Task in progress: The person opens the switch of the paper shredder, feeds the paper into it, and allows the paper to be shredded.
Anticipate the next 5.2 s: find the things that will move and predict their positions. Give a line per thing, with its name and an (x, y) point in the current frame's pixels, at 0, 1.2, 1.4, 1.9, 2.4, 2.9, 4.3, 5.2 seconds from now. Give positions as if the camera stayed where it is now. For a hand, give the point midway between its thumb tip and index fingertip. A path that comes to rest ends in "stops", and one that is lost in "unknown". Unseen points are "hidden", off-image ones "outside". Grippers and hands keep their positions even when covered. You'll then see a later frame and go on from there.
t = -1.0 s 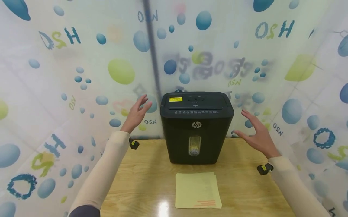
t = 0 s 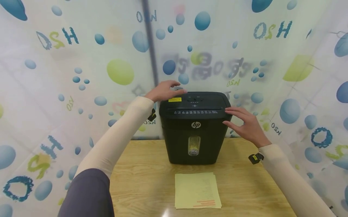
left hand: (180, 88) (191, 98) (191, 98) (191, 96) (191, 96) (191, 94) (185, 81) (166, 102)

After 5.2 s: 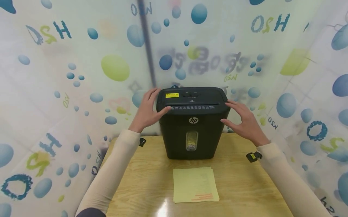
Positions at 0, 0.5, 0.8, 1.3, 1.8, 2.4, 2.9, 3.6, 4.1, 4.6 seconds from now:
left hand: (162, 99) (155, 117) (153, 128) (156, 144) (164, 160) (178, 177) (183, 188) stops
right hand: (222, 113) (228, 120) (229, 129) (224, 144) (215, 158) (202, 175) (199, 183) (200, 183) (199, 188) (201, 186)

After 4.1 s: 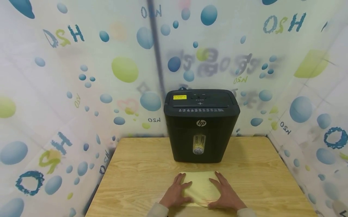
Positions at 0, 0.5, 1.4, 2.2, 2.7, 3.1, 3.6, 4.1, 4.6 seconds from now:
yellow paper sheet with red print: (201, 187) (201, 189) (202, 187) (202, 180) (202, 177) (200, 169) (200, 161) (202, 147) (203, 136)
left hand: (190, 192) (190, 193) (190, 188) (184, 181) (177, 173) (177, 166) (177, 159) (174, 149) (175, 137)
right hand: (206, 192) (208, 191) (208, 196) (213, 179) (213, 169) (213, 166) (215, 156) (219, 144) (222, 135)

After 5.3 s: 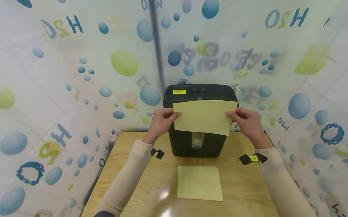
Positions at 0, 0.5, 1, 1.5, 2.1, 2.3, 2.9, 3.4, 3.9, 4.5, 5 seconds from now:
yellow paper sheet with red print: (204, 117) (205, 101) (206, 92) (203, 87) (203, 88) (202, 90) (201, 93) stops
left hand: (174, 117) (175, 103) (177, 91) (175, 87) (177, 88) (177, 89) (176, 94) stops
right hand: (225, 115) (225, 98) (227, 86) (223, 81) (223, 85) (222, 87) (220, 91) stops

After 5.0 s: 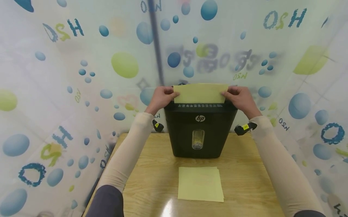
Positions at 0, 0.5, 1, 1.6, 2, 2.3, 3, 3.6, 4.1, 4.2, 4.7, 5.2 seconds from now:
left hand: (174, 96) (177, 91) (175, 92) (166, 100) (164, 114) (165, 126) (169, 150) (177, 168) (185, 181) (185, 183) (187, 188) (186, 187)
right hand: (219, 94) (219, 90) (221, 94) (230, 104) (233, 115) (233, 124) (225, 148) (216, 165) (207, 177) (206, 179) (205, 183) (204, 183)

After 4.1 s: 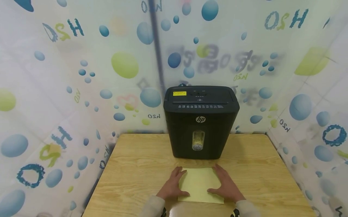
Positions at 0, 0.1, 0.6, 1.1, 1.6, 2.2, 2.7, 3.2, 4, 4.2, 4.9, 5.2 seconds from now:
yellow paper sheet with red print: (200, 184) (200, 184) (199, 184) (199, 184) (200, 182) (199, 178) (200, 175) (201, 170) (201, 162) (201, 159) (202, 146) (203, 140)
left hand: (185, 183) (185, 184) (187, 189) (186, 189) (187, 184) (186, 186) (181, 179) (178, 172) (178, 160) (178, 156) (177, 144) (177, 138)
right hand: (207, 178) (206, 181) (205, 185) (205, 185) (206, 187) (211, 175) (216, 176) (215, 167) (217, 158) (217, 155) (219, 142) (221, 138)

